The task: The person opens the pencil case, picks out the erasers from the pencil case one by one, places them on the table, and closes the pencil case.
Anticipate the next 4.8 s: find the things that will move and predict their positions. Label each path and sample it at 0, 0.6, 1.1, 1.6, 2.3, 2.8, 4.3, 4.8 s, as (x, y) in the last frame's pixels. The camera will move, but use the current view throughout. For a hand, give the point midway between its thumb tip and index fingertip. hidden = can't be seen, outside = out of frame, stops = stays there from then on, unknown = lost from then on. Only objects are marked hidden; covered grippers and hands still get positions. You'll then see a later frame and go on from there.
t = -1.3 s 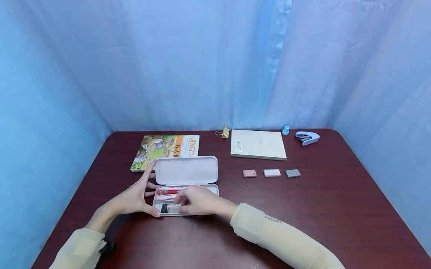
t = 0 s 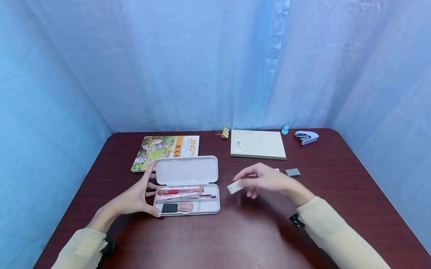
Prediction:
cream eraser: (235, 187) (289, 169) (307, 169) (310, 170) (310, 170) hidden (310, 171) (310, 171)
right hand: (239, 182) (292, 165) (312, 164) (314, 165) (312, 165) (293, 161) (197, 203) (194, 206)

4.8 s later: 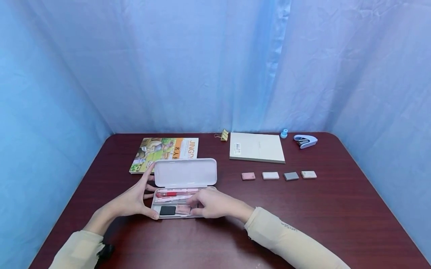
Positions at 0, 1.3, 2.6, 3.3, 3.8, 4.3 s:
pink eraser with print: (183, 209) (181, 211) (184, 208) (227, 185) (250, 190) (251, 191)
right hand: (193, 208) (189, 210) (189, 208) (233, 182) (255, 187) (255, 187)

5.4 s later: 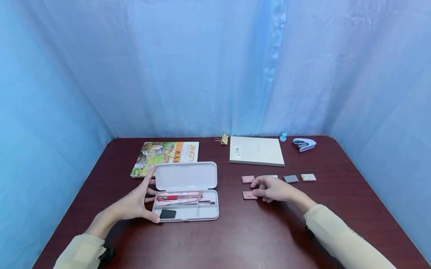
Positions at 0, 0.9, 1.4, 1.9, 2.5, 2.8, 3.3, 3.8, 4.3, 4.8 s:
black eraser: (168, 214) (168, 214) (168, 214) (168, 214) (168, 215) (166, 216) (166, 215) (166, 216) (175, 214) (214, 198)
right hand: (255, 190) (217, 189) (190, 209) (181, 213) (176, 215) (174, 216) (173, 217) (174, 215) (183, 211) (220, 195)

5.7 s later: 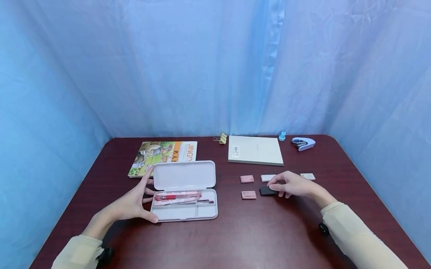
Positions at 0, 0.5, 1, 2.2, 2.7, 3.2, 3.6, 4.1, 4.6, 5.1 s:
left hand: (162, 188) (162, 188) (162, 188) (157, 178) (157, 179) (156, 175) (158, 175) (161, 187) (164, 195) (164, 196)
right hand: (271, 186) (272, 185) (272, 184) (222, 170) (220, 171) (219, 173) (218, 178) (217, 187) (215, 192) (215, 192)

